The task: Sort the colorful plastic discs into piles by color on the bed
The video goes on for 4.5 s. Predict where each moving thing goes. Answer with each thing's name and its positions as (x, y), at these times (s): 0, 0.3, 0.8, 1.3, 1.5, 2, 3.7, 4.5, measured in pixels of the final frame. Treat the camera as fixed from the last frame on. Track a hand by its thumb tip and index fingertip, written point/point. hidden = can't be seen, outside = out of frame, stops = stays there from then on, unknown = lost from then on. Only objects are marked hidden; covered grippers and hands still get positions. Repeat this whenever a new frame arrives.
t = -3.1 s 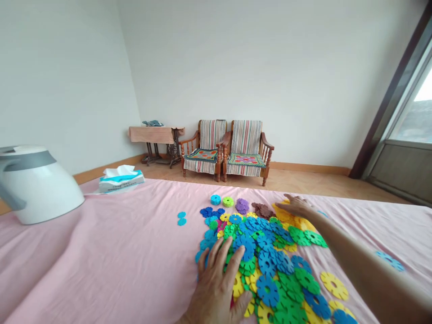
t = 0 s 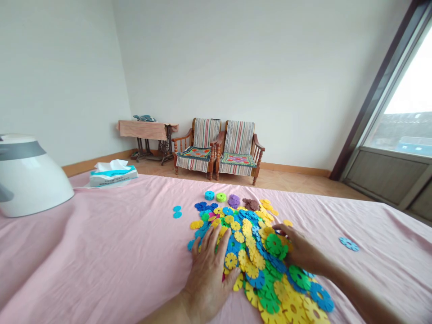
blue plastic disc: (349, 244) (349, 244) (345, 240) (321, 237) (310, 235) hidden hidden hidden
bunch of brown discs: (251, 204) (251, 204) (251, 204) (251, 204) (251, 204) (248, 202) (252, 249) (252, 249)
left hand: (233, 269)/(230, 233) (229, 270)/(228, 229) (225, 268)/(226, 229) (233, 260)/(227, 228) (234, 260)/(227, 228) (240, 272)/(228, 229) (236, 282)/(230, 231) (236, 275)/(231, 232)
right hand: (283, 254)/(271, 232) (253, 240)/(243, 220) (340, 240)/(335, 238) unknown

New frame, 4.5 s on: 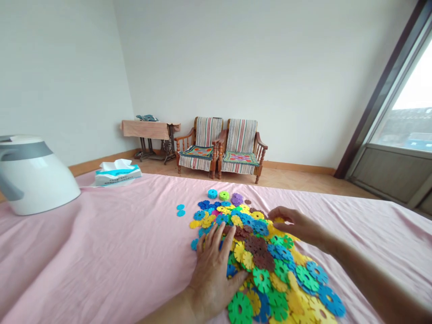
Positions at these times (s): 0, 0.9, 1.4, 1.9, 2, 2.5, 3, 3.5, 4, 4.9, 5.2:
pile of mixed colorful plastic discs: (262, 259) (246, 255) (242, 253) (240, 248) stops
bunch of brown discs: (257, 248) (248, 243) hidden hidden hidden hidden hidden hidden hidden hidden hidden
stack of light blue discs: (213, 193) (213, 193) (213, 193) (213, 194) (214, 194) (219, 194) (258, 231) stops
stack of lime green discs: (225, 195) (225, 195) (225, 195) (225, 195) (225, 195) (225, 195) (227, 194) (230, 196) (231, 197) (235, 196) (242, 196)
left hand: (241, 274)/(235, 230) (236, 256)/(232, 228) (214, 214)/(217, 197) (214, 191)/(211, 189) (214, 192)/(211, 189) (223, 196)/(221, 190) (233, 194)/(231, 192) (230, 197)/(228, 193) (231, 197)/(228, 195) (234, 198)/(232, 195) (241, 208)/(243, 200)
right hand: (274, 226)/(270, 222) (259, 254)/(251, 227) (267, 246)/(265, 224) (265, 241)/(266, 226) (265, 240)/(266, 225) (268, 237)/(269, 224) (268, 241)/(267, 220) (269, 242)/(268, 222) (269, 242)/(268, 222) (270, 240)/(269, 222) (278, 236)/(276, 219)

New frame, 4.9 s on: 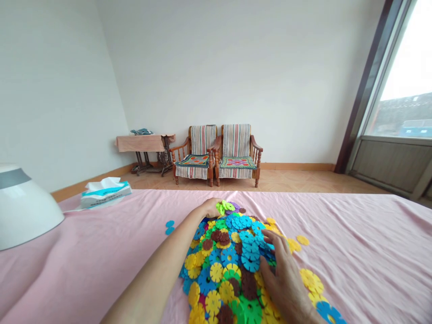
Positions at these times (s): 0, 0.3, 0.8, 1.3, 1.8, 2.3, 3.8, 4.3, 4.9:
pile of mixed colorful plastic discs: (234, 265) (234, 265) (234, 265) (234, 265) (234, 265) (234, 265) (241, 279) (232, 271) (238, 271)
stack of lime green discs: (225, 207) (229, 208) (260, 258) (260, 258) (260, 258) (260, 258) hidden hidden hidden
stack of purple discs: (235, 208) (233, 206) (231, 203) (241, 207) (236, 221) (242, 232) hidden hidden hidden
left hand: (227, 208)/(226, 204) (233, 219)/(235, 210) (238, 205)/(237, 201) (239, 209)/(237, 204) (241, 209)/(239, 213) (257, 212)/(256, 208) outside/(220, 285) (195, 247)/(201, 234) (200, 248)/(199, 230)
right hand: (265, 255)/(262, 234) (271, 250)/(269, 230) (276, 244)/(274, 229) (275, 248)/(270, 231) (274, 246)/(271, 231) (275, 247)/(270, 231) outside/(255, 298) (237, 252)/(238, 228) (200, 297)/(198, 260)

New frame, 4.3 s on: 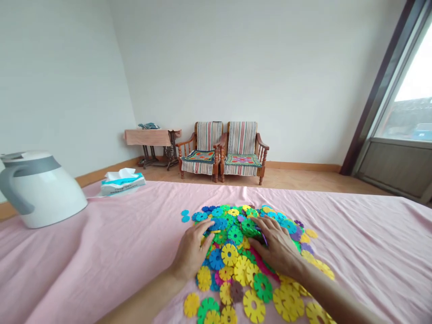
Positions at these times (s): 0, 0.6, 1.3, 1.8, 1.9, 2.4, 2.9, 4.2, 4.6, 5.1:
pile of mixed colorful plastic discs: (243, 257) (249, 257) (259, 260) (250, 261) (249, 260) (255, 259) (262, 258) (251, 264) (246, 260) (250, 263)
left hand: (212, 233)/(216, 222) (217, 234)/(214, 219) (273, 280)/(274, 245) (210, 231)/(212, 212) (211, 223)/(208, 207) (247, 231)/(247, 225) unknown
right hand: (250, 239)/(250, 218) (219, 273)/(216, 244) (287, 239)/(287, 220) (250, 236)/(255, 215) (241, 241)/(245, 217) (279, 260)/(271, 255) (288, 233)/(284, 230) (235, 262)/(229, 242) (264, 217)/(264, 222) (241, 262)/(235, 231)

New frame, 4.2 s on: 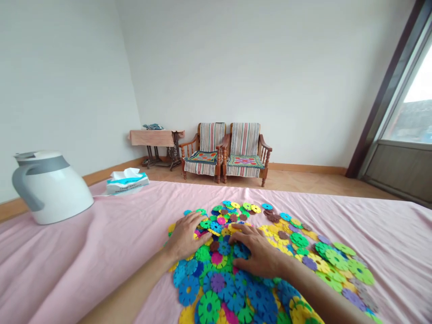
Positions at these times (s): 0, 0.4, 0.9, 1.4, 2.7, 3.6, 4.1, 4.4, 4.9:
pile of mixed colorful plastic discs: (253, 265) (248, 262) (252, 265) (256, 262) (249, 260) (244, 261) (254, 261) stops
left hand: (210, 233)/(208, 218) (210, 229)/(206, 223) (216, 241)/(214, 232) outside/(257, 293) (201, 243)/(198, 216) (210, 229)/(203, 209) (266, 256)/(265, 228) (246, 217)/(244, 205) (260, 243)/(263, 228)
right hand: (237, 263)/(231, 243) (267, 219)/(267, 224) (243, 263)/(237, 232) outside/(305, 276) unknown

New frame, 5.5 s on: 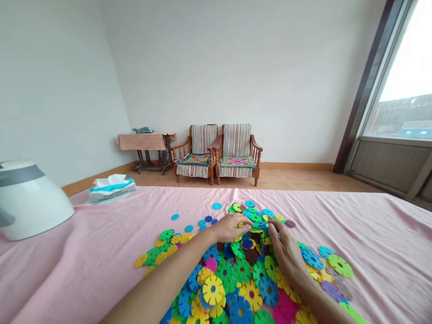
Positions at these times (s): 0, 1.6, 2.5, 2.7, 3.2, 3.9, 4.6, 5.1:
pile of mixed colorful plastic discs: (242, 264) (243, 268) (247, 270) (247, 268) (246, 269) (252, 263) stops
right hand: (270, 225)/(265, 223) (258, 235)/(260, 221) (241, 317)/(225, 283) (238, 297)/(226, 255) (275, 253)/(263, 229) (228, 298)/(219, 283) (257, 262)/(249, 243) (266, 251)/(260, 236)

